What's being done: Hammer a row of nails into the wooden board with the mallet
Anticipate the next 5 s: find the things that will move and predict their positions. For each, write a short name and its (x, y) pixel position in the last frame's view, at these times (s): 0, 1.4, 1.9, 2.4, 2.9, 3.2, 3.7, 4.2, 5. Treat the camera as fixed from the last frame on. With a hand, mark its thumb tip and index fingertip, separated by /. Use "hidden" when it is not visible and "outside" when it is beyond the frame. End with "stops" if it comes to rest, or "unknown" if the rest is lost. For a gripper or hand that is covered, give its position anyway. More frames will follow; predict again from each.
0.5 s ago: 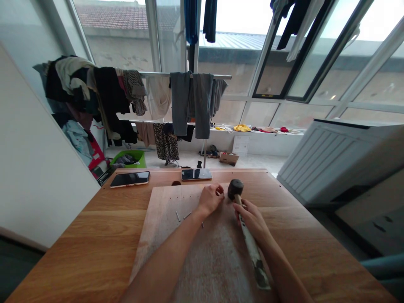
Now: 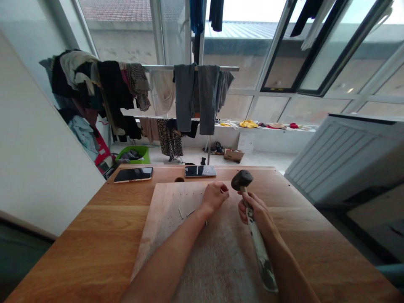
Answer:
black-headed mallet: (252, 224) (249, 225) (247, 223) (241, 219) (241, 220) (241, 222) stops
left hand: (227, 193)/(229, 193) (219, 206)/(223, 202) (211, 222)/(211, 223) (217, 190)/(219, 189) (218, 192)/(220, 192) (219, 192)/(221, 184) (217, 192)/(221, 183) (217, 196)/(218, 186) (210, 207)/(215, 206)
right hand: (242, 192)/(239, 192) (239, 192)/(237, 194) (238, 190)/(234, 191) (233, 189)/(231, 190) (234, 190)/(231, 191) (231, 192)/(228, 191) (225, 194)/(223, 198) (226, 194)/(223, 196) (229, 191)/(225, 193)

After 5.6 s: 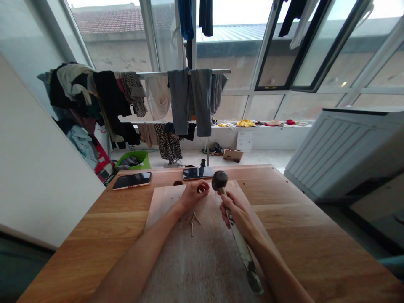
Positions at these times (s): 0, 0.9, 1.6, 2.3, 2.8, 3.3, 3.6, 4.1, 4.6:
black-headed mallet: (234, 226) (229, 230) (230, 226) (219, 220) (218, 224) stops
metal nail: hidden hidden (200, 204) (198, 192) stops
metal nail: hidden hidden hidden hidden hidden hidden (188, 214) (189, 198) (190, 194)
left hand: (209, 190)/(209, 190) (206, 195)/(210, 187) (198, 209)/(201, 207) (199, 193)/(202, 191) (199, 194)/(202, 188) (197, 195)/(201, 188) (189, 212)/(190, 208) (188, 203)/(190, 203) (189, 196)/(192, 196)
right hand: (221, 194)/(220, 198) (214, 198)/(215, 203) (217, 196)/(216, 198) (208, 190)/(208, 192) (206, 193)/(206, 195) (202, 197)/(203, 200) (204, 194)/(205, 197) stops

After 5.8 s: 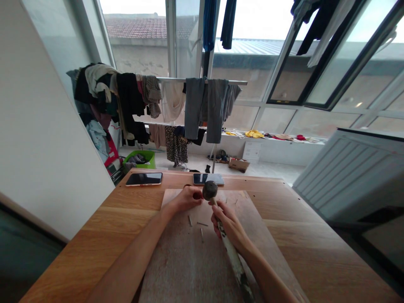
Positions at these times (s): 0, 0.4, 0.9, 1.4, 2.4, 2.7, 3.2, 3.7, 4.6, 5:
black-headed mallet: (224, 236) (225, 237) (230, 234) (229, 235) (218, 237) (215, 237) (216, 238) (217, 239) (221, 235) (216, 229)
metal nail: (203, 224) (203, 224) (203, 224) (191, 198) (195, 199) stops
metal nail: (190, 221) (190, 221) (190, 221) (190, 221) (190, 221) (190, 221) (190, 221) (190, 221) (189, 203) (188, 196)
left hand: (201, 201)/(202, 202) (200, 201)/(204, 202) (198, 230)/(198, 225) (187, 203)/(189, 202) (195, 202)/(198, 202) (194, 202)/(197, 202) (194, 202)/(197, 203) (193, 202)/(196, 203) (190, 224)/(192, 223) (190, 194)/(191, 192)
right hand: (212, 205)/(210, 206) (212, 205)/(210, 207) (219, 201)/(215, 201) (218, 201)/(215, 202) (207, 206)/(204, 208) (204, 207)/(202, 208) (204, 207)/(201, 207) (204, 207)/(202, 209) (212, 203)/(210, 203) (206, 193)/(205, 197)

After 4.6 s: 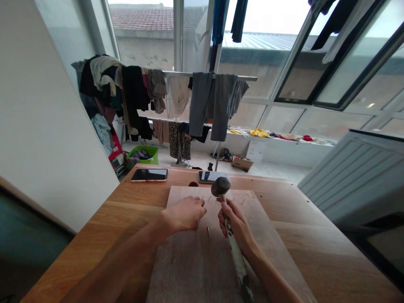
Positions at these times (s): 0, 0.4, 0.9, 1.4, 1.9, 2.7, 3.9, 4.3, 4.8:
black-headed mallet: (230, 235) (226, 229) (215, 231) (211, 233) (211, 234) (229, 225) (209, 232) (207, 234) (204, 235)
metal nail: (208, 233) (208, 233) (208, 233) hidden hidden hidden (189, 195) stops
left hand: (196, 221)/(198, 221) (197, 192)/(197, 189) (195, 198)/(198, 197) (194, 199)/(197, 196) (194, 200)/(198, 194) (207, 242)/(207, 237) (189, 196)/(191, 194) stops
right hand: (222, 201)/(217, 202) (216, 192)/(214, 195) (209, 198)/(206, 200) (202, 202)/(200, 203) (201, 202)/(198, 204) (228, 192)/(225, 193) (202, 201)/(198, 200) (199, 202)/(195, 201) (194, 205)/(191, 205)

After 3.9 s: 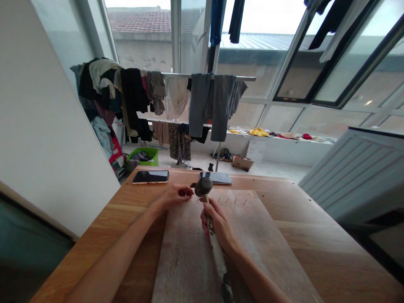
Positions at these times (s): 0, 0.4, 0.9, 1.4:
black-headed mallet: (212, 234) (210, 235) (208, 237) (222, 231)
right hand: (204, 202)/(200, 202) (202, 203)/(198, 203) (196, 206)/(193, 206) (217, 199)/(211, 197)

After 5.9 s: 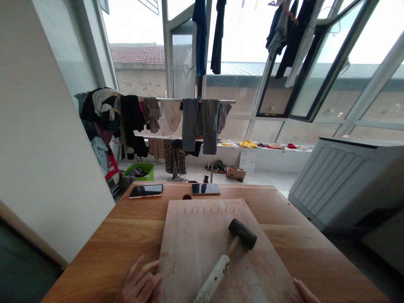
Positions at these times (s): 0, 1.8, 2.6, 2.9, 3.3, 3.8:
left hand: (157, 286)/(164, 279) (160, 268)/(167, 259) (188, 204)/(185, 198) (194, 206)/(191, 201) (198, 205)/(200, 207) (206, 205)/(208, 206)

